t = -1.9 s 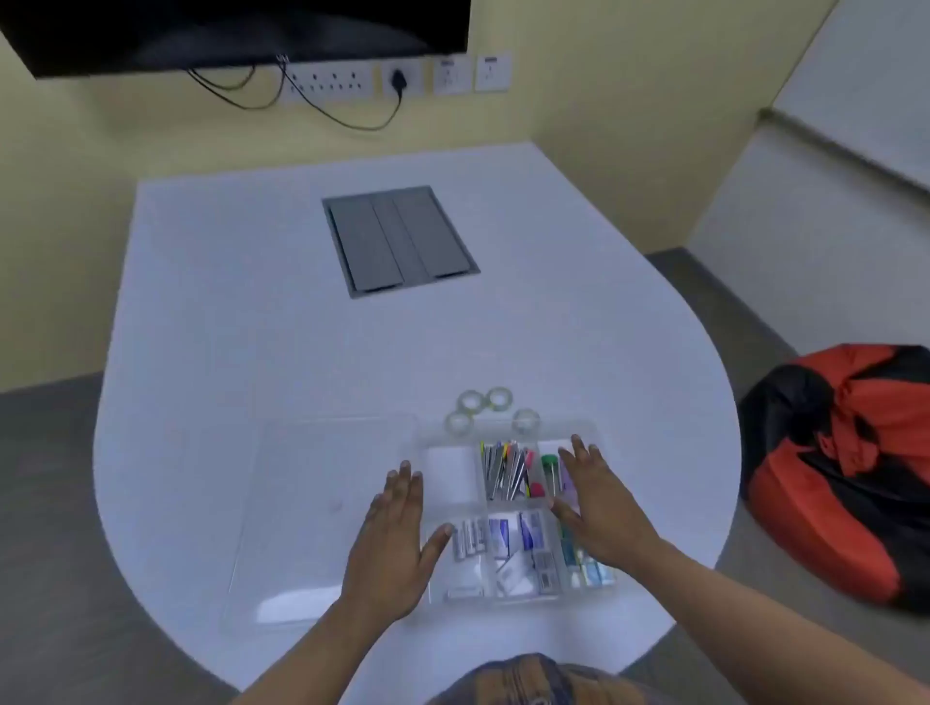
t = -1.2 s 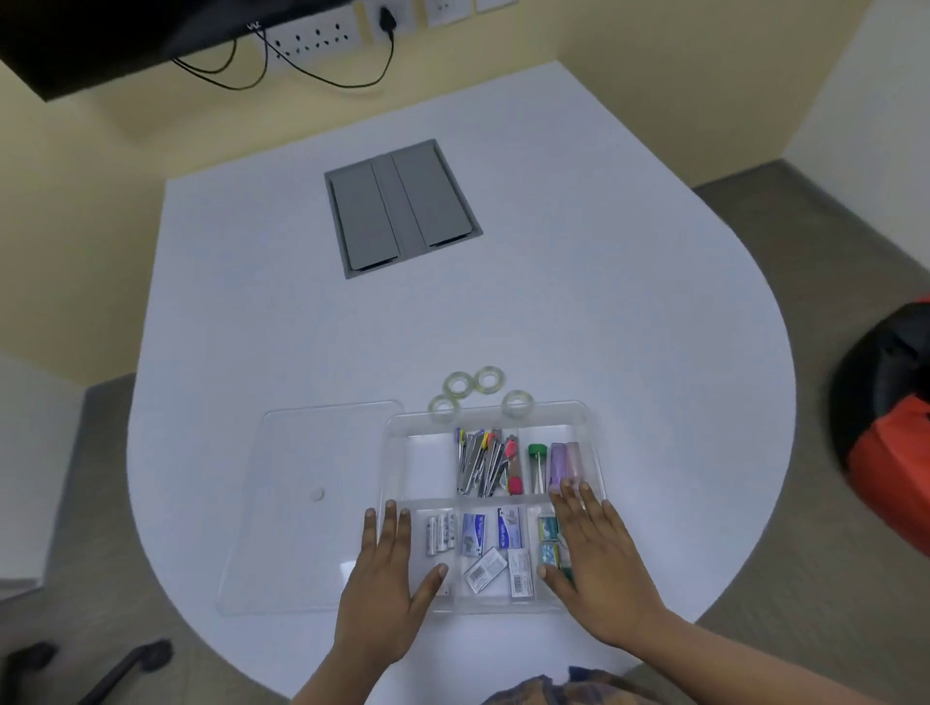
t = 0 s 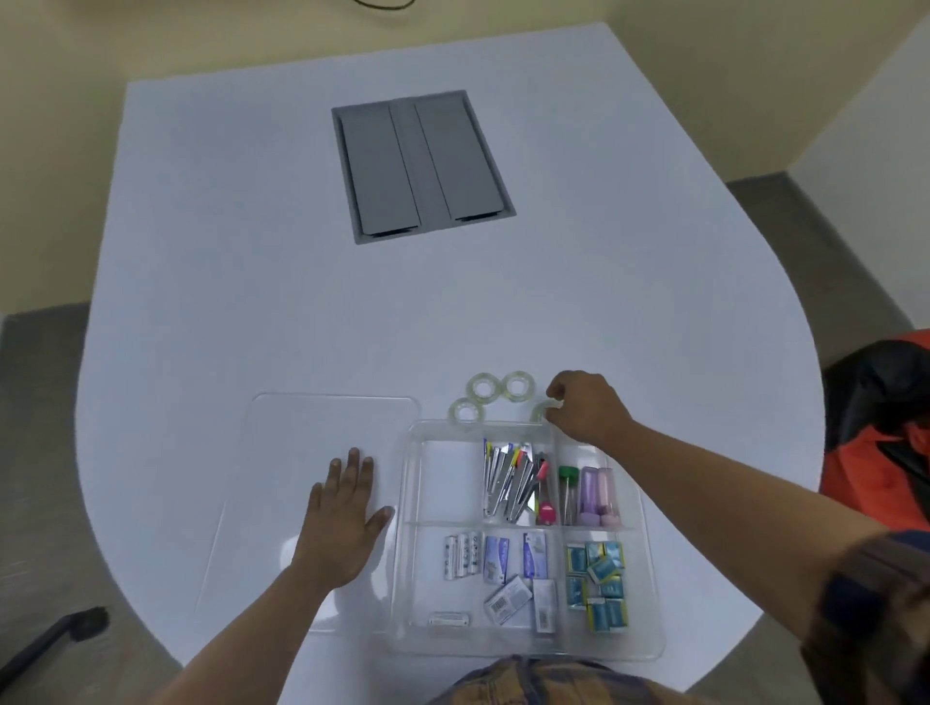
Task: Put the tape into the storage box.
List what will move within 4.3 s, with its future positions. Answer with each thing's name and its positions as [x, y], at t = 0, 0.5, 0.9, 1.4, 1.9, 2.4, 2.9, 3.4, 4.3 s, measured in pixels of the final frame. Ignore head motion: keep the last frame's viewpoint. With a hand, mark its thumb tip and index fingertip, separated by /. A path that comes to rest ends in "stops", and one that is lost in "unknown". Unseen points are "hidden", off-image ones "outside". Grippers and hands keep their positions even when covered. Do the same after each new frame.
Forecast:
clear tape roll: [546, 413] [540, 406] [493, 431] [452, 493] [457, 496] stops
clear tape roll: [517, 385] [517, 385] [517, 385] [517, 385] [517, 385] [516, 381] [522, 385] [469, 423] [453, 476]
left hand: [388, 502]/[355, 456] [387, 504]/[359, 456] [389, 503]/[365, 457] [388, 504]/[359, 456] [389, 503]/[360, 456] [388, 504]/[362, 457] [389, 502]/[361, 457] [389, 503]/[362, 457] [383, 467]/[372, 444]
right hand: [546, 414]/[552, 398] [535, 418]/[554, 410] [485, 456]/[487, 416] [469, 497]/[451, 473] [468, 494]/[449, 474] [519, 388]/[515, 355] [520, 398]/[522, 369] [471, 448]/[469, 429] [492, 452]/[493, 413]

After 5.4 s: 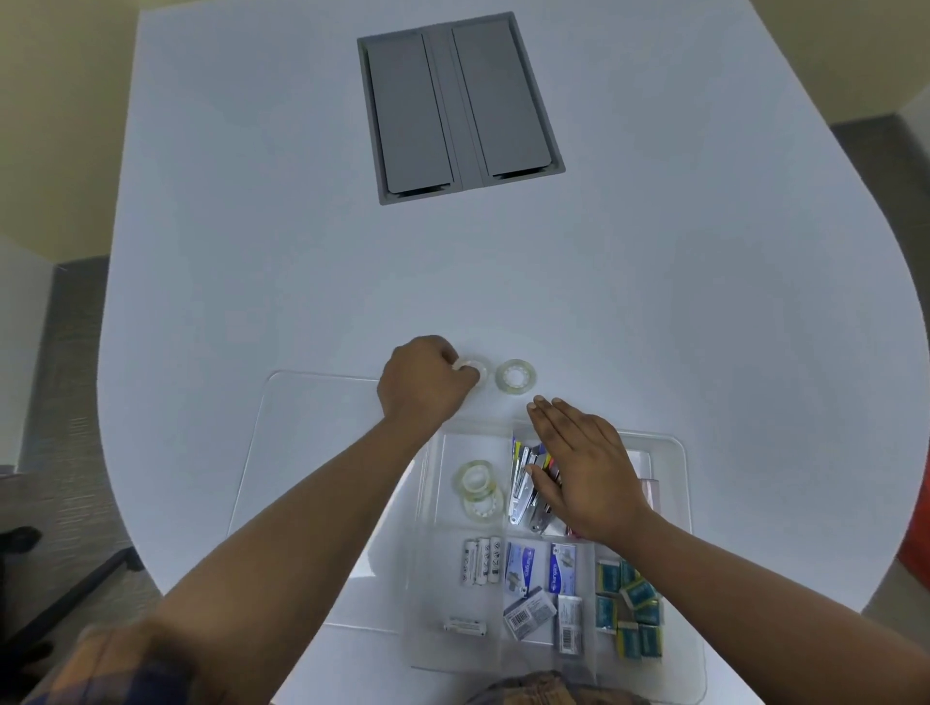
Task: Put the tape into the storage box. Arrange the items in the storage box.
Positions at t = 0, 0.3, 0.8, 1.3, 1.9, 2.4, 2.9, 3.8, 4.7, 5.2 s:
clear tape roll: [471, 372] [456, 447] [461, 455] [461, 454] [461, 454] [461, 454] [461, 454] [461, 454] [461, 454] hidden
clear tape roll: [516, 376] [516, 376] [516, 376] [517, 376] [514, 374] [472, 435] [487, 465] [490, 453] [457, 467] [437, 466]
left hand: [470, 370]/[459, 365] [454, 443]/[445, 433] [441, 445]/[443, 431] [513, 375]/[498, 348] [513, 387]/[503, 364] [486, 458]/[463, 420] [494, 482]/[473, 449] [394, 507]/[366, 472] [406, 531]/[363, 481] [407, 533]/[365, 482]
right hand: [530, 459]/[535, 406] [532, 461]/[536, 408] [532, 461]/[535, 408] [532, 459]/[534, 406] [531, 459]/[533, 405] [532, 460]/[534, 406] [532, 462]/[535, 407] [527, 494]/[520, 451] [477, 467]/[467, 458] [460, 470]/[450, 462]

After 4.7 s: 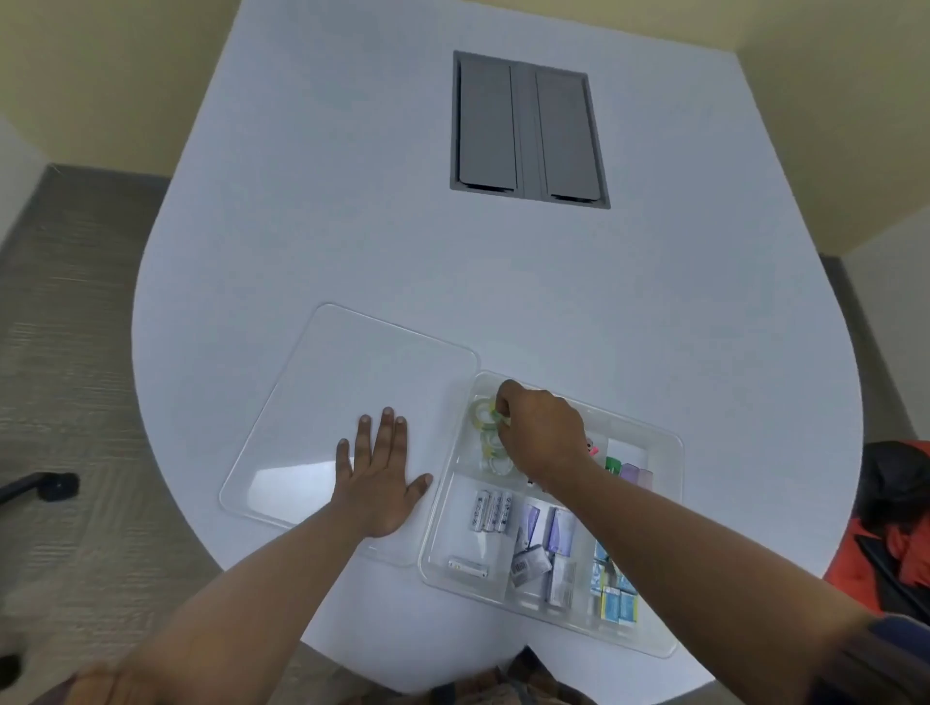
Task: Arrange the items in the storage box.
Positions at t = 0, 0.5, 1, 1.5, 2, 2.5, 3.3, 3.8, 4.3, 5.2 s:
clear tape roll: [493, 442] [493, 442] [493, 442] [493, 441] [496, 441] [505, 461] [496, 454] [495, 456] [498, 458] hidden
right hand: [512, 420]/[506, 410] [494, 421]/[487, 412] [505, 427]/[490, 419] [512, 449]/[501, 433] [514, 452]/[504, 448] [525, 436]/[511, 430] [502, 447]/[513, 438] [511, 449]/[515, 439] [513, 448]/[513, 442] [490, 431]/[495, 423]

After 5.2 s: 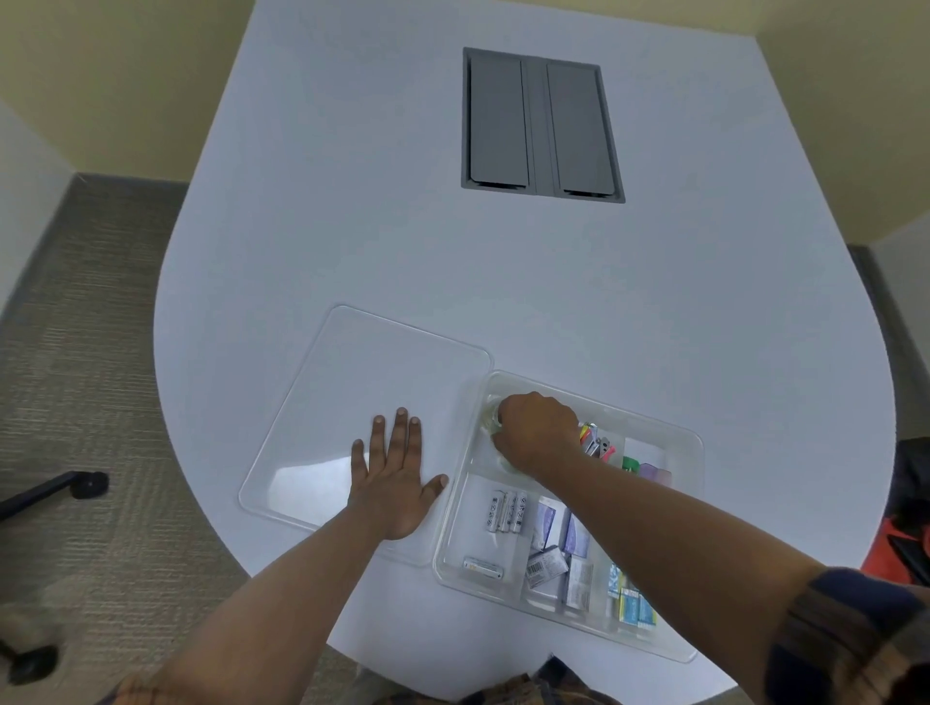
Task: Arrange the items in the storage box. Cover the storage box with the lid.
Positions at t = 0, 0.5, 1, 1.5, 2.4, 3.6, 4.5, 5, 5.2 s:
clear plastic lid: [369, 430] [369, 430] [369, 430] [369, 430] [375, 425] [605, 414] [618, 509] [594, 510] [584, 509]
left hand: [441, 471]/[407, 419] [441, 471]/[407, 419] [441, 472]/[406, 419] [441, 470]/[407, 419] [311, 462]/[258, 431] [562, 528]/[587, 520] [495, 480]/[479, 452] [480, 495]/[469, 471] [472, 489]/[458, 468]
right hand: [504, 430]/[509, 422] [496, 433]/[508, 422] [530, 448]/[533, 436] [522, 451]/[523, 438] [535, 573]/[570, 486] [751, 439]/[697, 448] [757, 576]/[745, 529] [706, 556]/[723, 529] [696, 559]/[709, 531]

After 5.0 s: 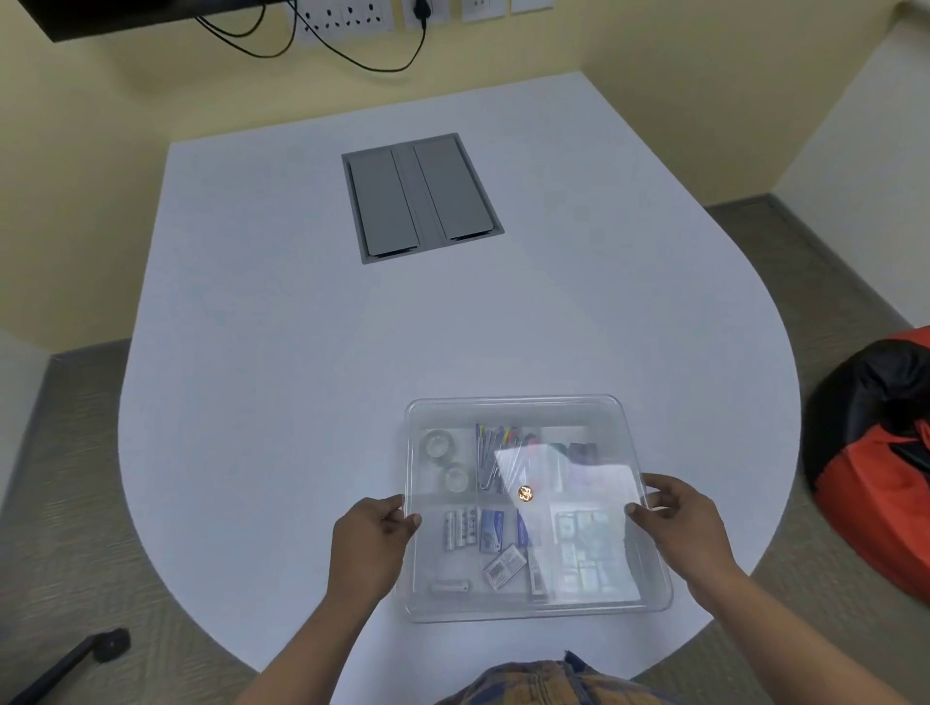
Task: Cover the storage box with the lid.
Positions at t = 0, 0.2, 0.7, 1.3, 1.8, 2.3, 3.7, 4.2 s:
clear plastic lid: [527, 499] [520, 501] [516, 502] [503, 493] [503, 493] [496, 465] stops
clear compartment storage box: [520, 507] [520, 507] [520, 507] [506, 500] [505, 501] [498, 474] stops
left hand: [414, 515]/[403, 498] [408, 512]/[396, 499] [405, 516]/[400, 507] [418, 513]/[377, 450] [412, 535]/[403, 417] [407, 498]/[399, 403] [455, 515]/[415, 458] [473, 517]/[416, 448]
right hand: [628, 506]/[638, 478] [623, 512]/[629, 484] [622, 514]/[621, 497] [573, 477]/[597, 417] [571, 508]/[572, 393] [562, 478]/[562, 393] [557, 515]/[568, 447] [543, 506]/[571, 437]

